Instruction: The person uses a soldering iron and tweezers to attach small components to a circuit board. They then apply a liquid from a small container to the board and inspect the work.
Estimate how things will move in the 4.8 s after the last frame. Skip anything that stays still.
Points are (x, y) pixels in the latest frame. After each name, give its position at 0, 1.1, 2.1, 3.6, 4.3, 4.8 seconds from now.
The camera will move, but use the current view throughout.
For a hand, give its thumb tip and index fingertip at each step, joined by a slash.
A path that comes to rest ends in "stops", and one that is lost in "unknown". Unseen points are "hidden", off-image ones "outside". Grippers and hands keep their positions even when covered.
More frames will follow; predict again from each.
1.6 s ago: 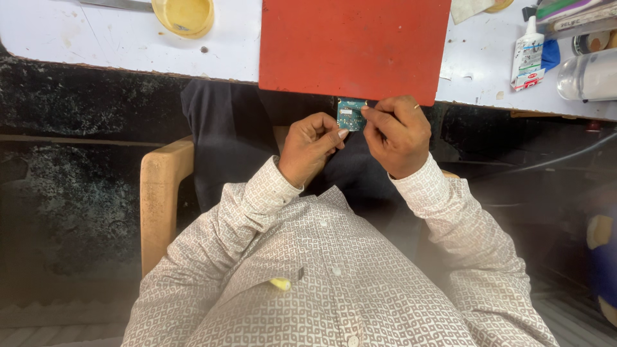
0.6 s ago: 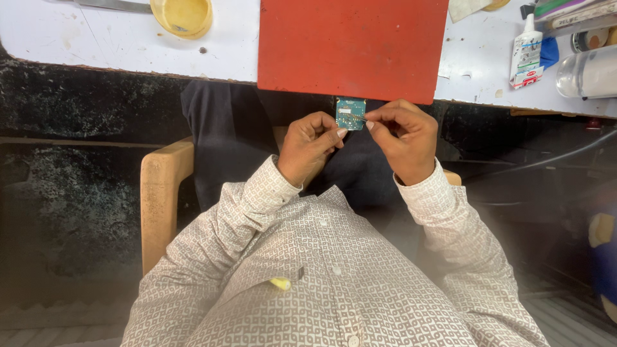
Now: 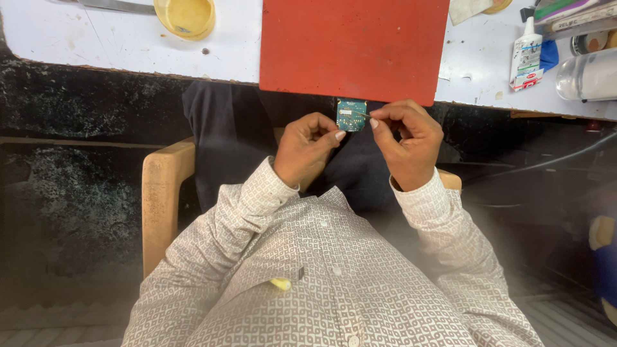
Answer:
small metal blade: (363, 115) (346, 128) hidden (334, 124) stops
left hand: (341, 133)/(339, 133) (340, 137)/(344, 136) (338, 143)/(337, 145) (332, 137)/(332, 138) stops
right hand: (375, 121)/(376, 116) (350, 143)/(353, 135) (342, 144)/(348, 130) (360, 120)/(353, 118) (368, 123)/(362, 117) (365, 127)/(354, 116)

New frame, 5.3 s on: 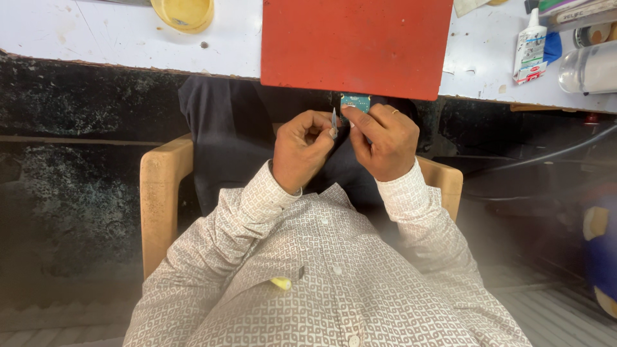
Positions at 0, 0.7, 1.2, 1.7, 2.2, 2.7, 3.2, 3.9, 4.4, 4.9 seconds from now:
small metal blade: (334, 119) (334, 117) (333, 116) (333, 117) (330, 116) (321, 113) (351, 132) (331, 115) (332, 115) (337, 120)
left hand: (333, 131)/(333, 132) (332, 130)/(333, 131) (332, 129)/(333, 131) (332, 129)/(335, 128) (329, 128)/(331, 128) (320, 127)/(320, 127) (344, 138)/(345, 139) (330, 128)/(330, 126) (331, 127)/(332, 126) (335, 130)/(334, 131)
right hand: (359, 120)/(347, 107) (371, 110)/(361, 102) (372, 109)/(360, 102) (371, 122)/(362, 107) (386, 124)/(380, 109) (392, 134)/(382, 122) (392, 139)/(383, 126) (359, 130)/(353, 110) (367, 128)/(358, 115) (396, 131)/(386, 119)

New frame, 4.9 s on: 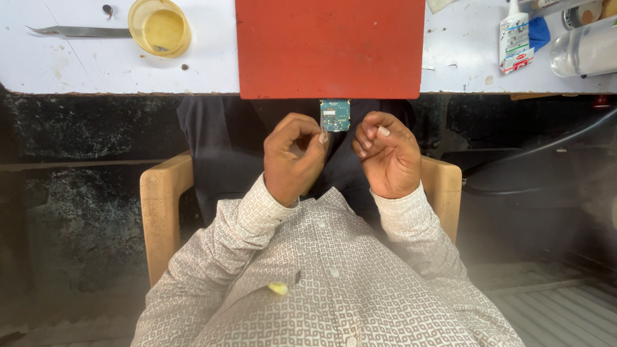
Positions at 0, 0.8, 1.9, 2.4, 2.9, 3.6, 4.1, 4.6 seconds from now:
small metal blade: (323, 126) (317, 121) (316, 122) (319, 124) (347, 140) (468, 46) (471, 54) (471, 54)
left hand: (322, 136)/(321, 137) (319, 134)/(318, 132) (317, 134)/(319, 132) (320, 135)/(320, 135) (337, 144)/(342, 136) (138, 88)/(134, 80) (266, 129)/(268, 124) (324, 125)/(328, 108)
right hand: (384, 131)/(372, 121) (346, 116)/(335, 107) (339, 131)/(329, 121) (345, 142)/(357, 137) (347, 144)/(353, 138) (463, 59)/(470, 54) (465, 76)/(474, 81) (528, 106)/(526, 106)

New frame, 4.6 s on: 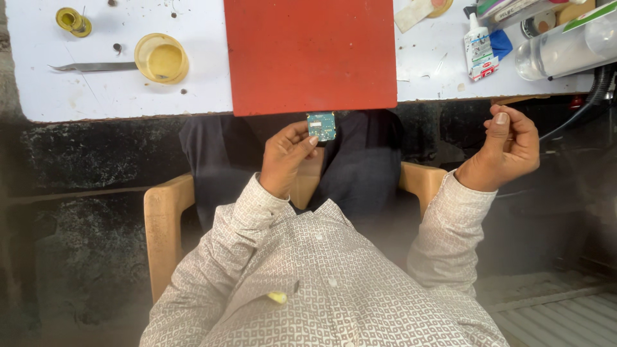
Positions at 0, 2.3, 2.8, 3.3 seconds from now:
hot air gun with black hose: (569, 121) hidden (488, 276) (370, 173)
left hand: (315, 139)/(318, 123) (292, 170)/(294, 154) (158, 261)/(170, 164) unknown

